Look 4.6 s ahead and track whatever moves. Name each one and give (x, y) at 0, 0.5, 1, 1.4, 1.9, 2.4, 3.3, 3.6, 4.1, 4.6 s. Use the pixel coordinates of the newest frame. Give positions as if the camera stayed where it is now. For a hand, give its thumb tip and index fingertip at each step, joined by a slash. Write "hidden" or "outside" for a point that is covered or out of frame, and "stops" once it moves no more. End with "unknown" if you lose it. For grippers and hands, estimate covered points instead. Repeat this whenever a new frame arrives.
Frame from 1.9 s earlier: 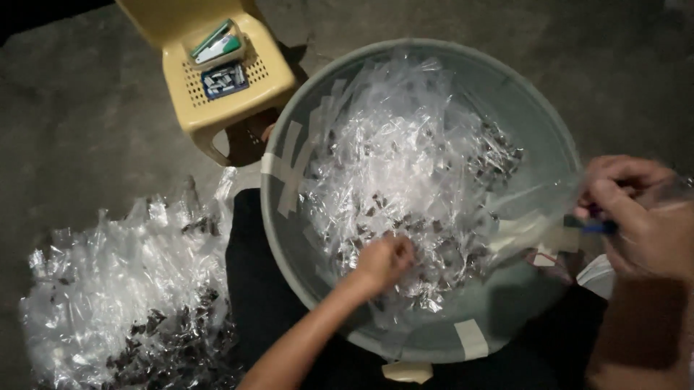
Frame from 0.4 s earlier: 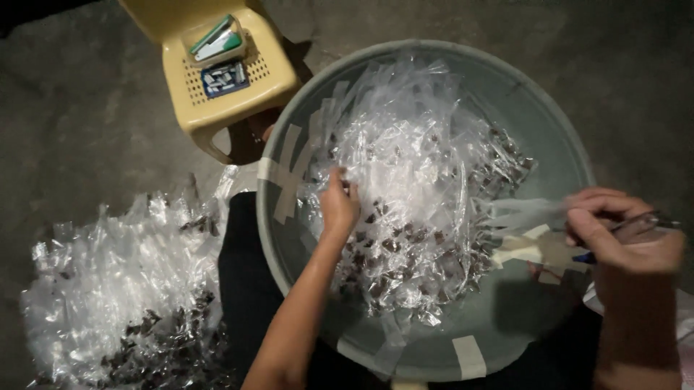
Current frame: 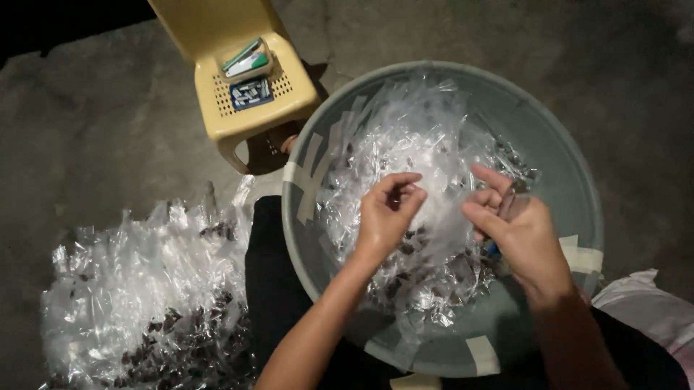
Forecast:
blue and silver stapler: (503, 217) (511, 217) (498, 204) (464, 210) (494, 187) (539, 180) (523, 170) (527, 167) (520, 184) (502, 192)
bunch of clear plastic spice packets: (450, 238) (448, 248) (433, 244) (405, 239) (401, 264) (139, 325) hidden hidden hidden hidden
bunch of clear plastic spice packets: hidden hidden hidden hidden hidden hidden (479, 199) (471, 203) (459, 216) (445, 231)
left hand: (424, 198)/(420, 180) (427, 209)/(425, 203) (435, 225)/(443, 250) (411, 222)/(417, 233) (367, 290)/(370, 297) (140, 331)/(121, 335) (425, 162)/(421, 160) (432, 156)/(425, 139) (421, 189)/(420, 186) (420, 197)/(430, 165)
right hand: (471, 213)/(474, 174) (469, 211)/(467, 179) (451, 195)/(459, 183) (462, 178)/(431, 177) (498, 153)/(488, 187) (524, 172)/(524, 179) (495, 160)/(500, 160) (489, 157)/(491, 146) (483, 179)/(479, 161) (464, 191)/(462, 174)

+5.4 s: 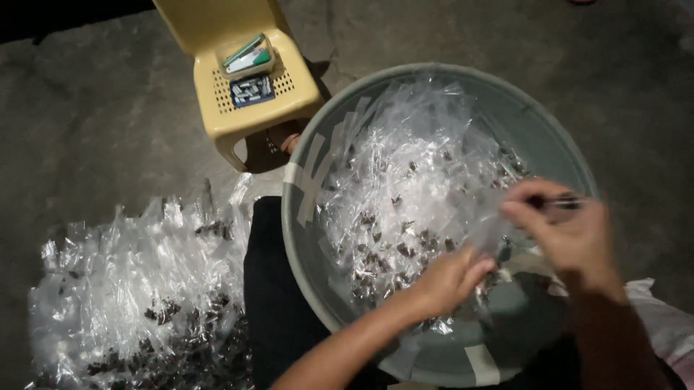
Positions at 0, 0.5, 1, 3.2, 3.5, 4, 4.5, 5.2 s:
blue and silver stapler: (557, 206) (601, 215) (512, 206) (579, 232) (600, 225) (592, 222) (505, 197) (508, 221)
bunch of clear plastic spice packets: (479, 247) (513, 203) (455, 220) (146, 292) hidden hidden hidden hidden
bunch of clear plastic spice packets: hidden hidden hidden hidden hidden hidden (451, 222) (449, 238)
left hand: (482, 261)/(481, 272) (379, 164)/(362, 158) (422, 191)/(430, 183) (161, 290)/(131, 290) (306, 189)/(299, 163) (435, 176)/(437, 176) (461, 202)/(452, 193) (442, 201)/(449, 212)
right hand: (509, 212)/(510, 202) (552, 209)/(553, 203) (482, 200)/(480, 191) (580, 202)/(578, 194) (581, 196)/(576, 202) (565, 201)/(556, 205) (467, 188)/(470, 176) (467, 212)/(464, 184)

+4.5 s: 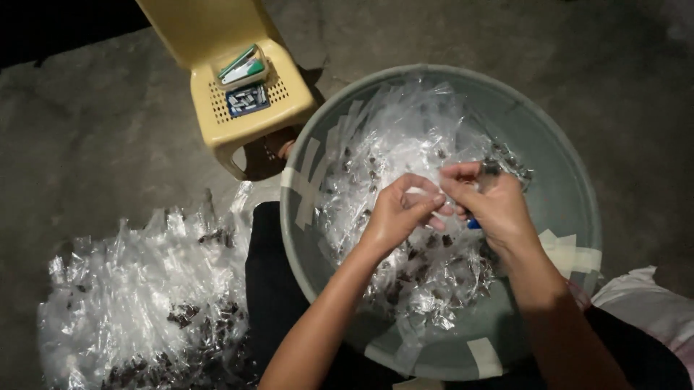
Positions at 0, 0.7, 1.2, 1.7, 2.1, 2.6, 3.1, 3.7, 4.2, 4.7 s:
blue and silver stapler: (484, 190) (484, 212) (515, 193) (657, 228) outside (584, 214) (528, 205) (497, 215) (486, 195) (454, 198)
bunch of clear plastic spice packets: (434, 217) (430, 232) (454, 234) (564, 239) (578, 192) (517, 215) (458, 225) (439, 255) (425, 236) (403, 245)
left hand: (442, 196)/(434, 188) (421, 196)/(430, 207) (437, 237)/(442, 245) (442, 278)/(439, 281) (446, 193)/(428, 163) (446, 168)/(448, 154) (430, 209)/(435, 173) (411, 232)/(429, 228) (423, 225)/(435, 248) (410, 229)/(412, 247)
right hand: (446, 182)/(450, 171) (445, 205)/(441, 178) (483, 180)/(478, 157) (647, 197)/(646, 195) (638, 204)/(642, 201) (544, 208)/(543, 181) (486, 197)/(483, 177) (452, 227)/(440, 185) (438, 192)/(444, 182) (455, 159)/(422, 181)

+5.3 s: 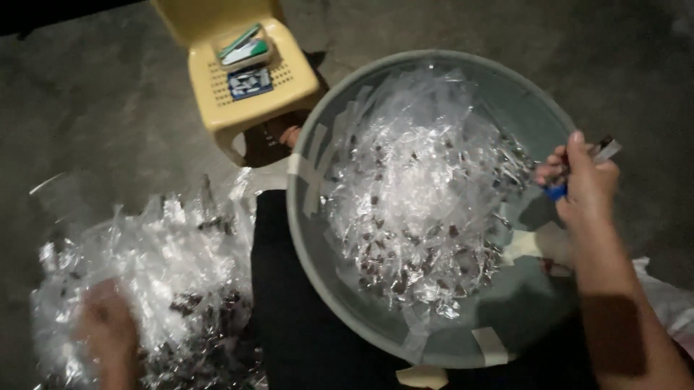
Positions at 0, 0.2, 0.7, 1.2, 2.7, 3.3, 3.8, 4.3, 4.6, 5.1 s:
blue and silver stapler: (581, 168) (570, 192) (515, 211) (498, 201) (494, 168) (490, 164) (504, 170) (503, 174) (484, 173) (450, 188)
bunch of clear plastic spice packets: (92, 265) (133, 325) hidden hidden hidden hidden hidden hidden hidden hidden
bunch of clear plastic spice packets: hidden hidden hidden (466, 214) (444, 210) (442, 210) (446, 220) (435, 219) (428, 224) (408, 221)
left hand: (130, 293)/(132, 291) (146, 347)/(137, 348) (429, 186)/(415, 178) (444, 177)/(447, 174) (418, 175)/(424, 156) (411, 188)/(430, 169) (412, 215)/(431, 199) (356, 225)/(363, 183) (444, 200)/(452, 210) (408, 192)/(419, 216)
right hand: (573, 138)/(563, 155) (555, 174)/(552, 177) (500, 196)/(503, 199) (482, 190)/(485, 190) (455, 161)/(458, 142) (455, 160)/(453, 143) (467, 178)/(459, 156) (448, 190)/(453, 175) (432, 187)/(441, 177) (433, 161)/(427, 165)

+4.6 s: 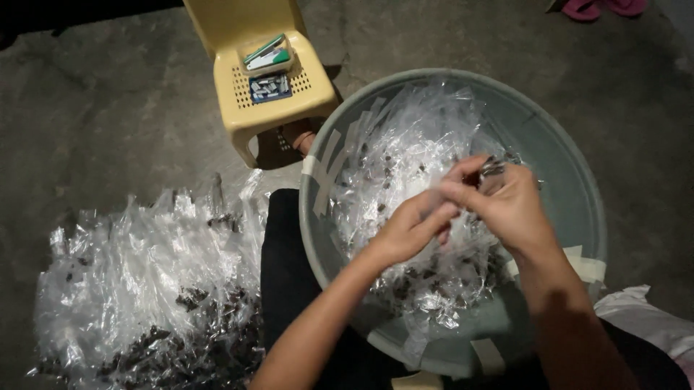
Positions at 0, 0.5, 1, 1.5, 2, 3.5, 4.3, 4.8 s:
blue and silver stapler: (490, 182) (457, 196) (470, 180) (545, 224) (509, 244) (509, 193) (508, 193) (519, 181)
bunch of clear plastic spice packets: (436, 227) (415, 225) (418, 251) (130, 297) hidden hidden hidden hidden
left hand: (452, 205)/(459, 215) (417, 198)/(426, 222) (417, 258)/(415, 273) (129, 294)/(110, 309) (401, 203)/(387, 191) (436, 185)/(428, 178) (401, 148)/(437, 153) (443, 200)/(448, 171)
right hand: (441, 192)/(450, 183) (442, 170)/(437, 173) (466, 141)/(462, 180) (524, 210)/(523, 215) (488, 232)/(491, 233) (478, 180)/(480, 161) (469, 202)/(464, 167) (482, 169)/(483, 159)

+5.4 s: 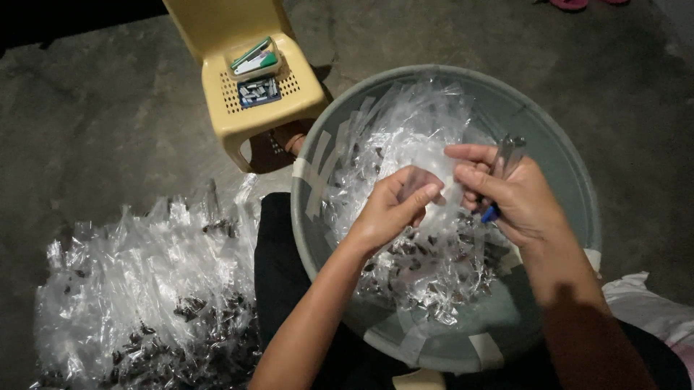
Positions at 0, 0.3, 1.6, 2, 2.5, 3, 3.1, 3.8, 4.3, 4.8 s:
blue and silver stapler: (502, 177) (495, 173) (515, 184) (496, 192) (505, 185) (500, 185) (509, 175) (484, 169) (495, 234) (503, 257)
bunch of clear plastic spice packets: (439, 211) (436, 211) (453, 215) (443, 220) (441, 227) (429, 229) (429, 228) (418, 241) (142, 306) hidden
left hand: (433, 187)/(438, 184) (433, 188)/(439, 186) (413, 171)/(409, 151) (421, 184)/(419, 167) (425, 203)/(436, 185) (431, 207)/(441, 233) (432, 206)/(440, 234) (407, 263)/(407, 267) (136, 303)/(120, 307) (297, 204)/(292, 185)
right hand: (463, 169)/(459, 150) (458, 166)/(454, 151) (472, 184)/(470, 150) (467, 177)/(460, 163) (458, 195)/(454, 176) (458, 175)/(465, 165) (470, 152)/(471, 141) (479, 135)/(467, 177) (483, 238)/(483, 240) (506, 232)/(501, 242)

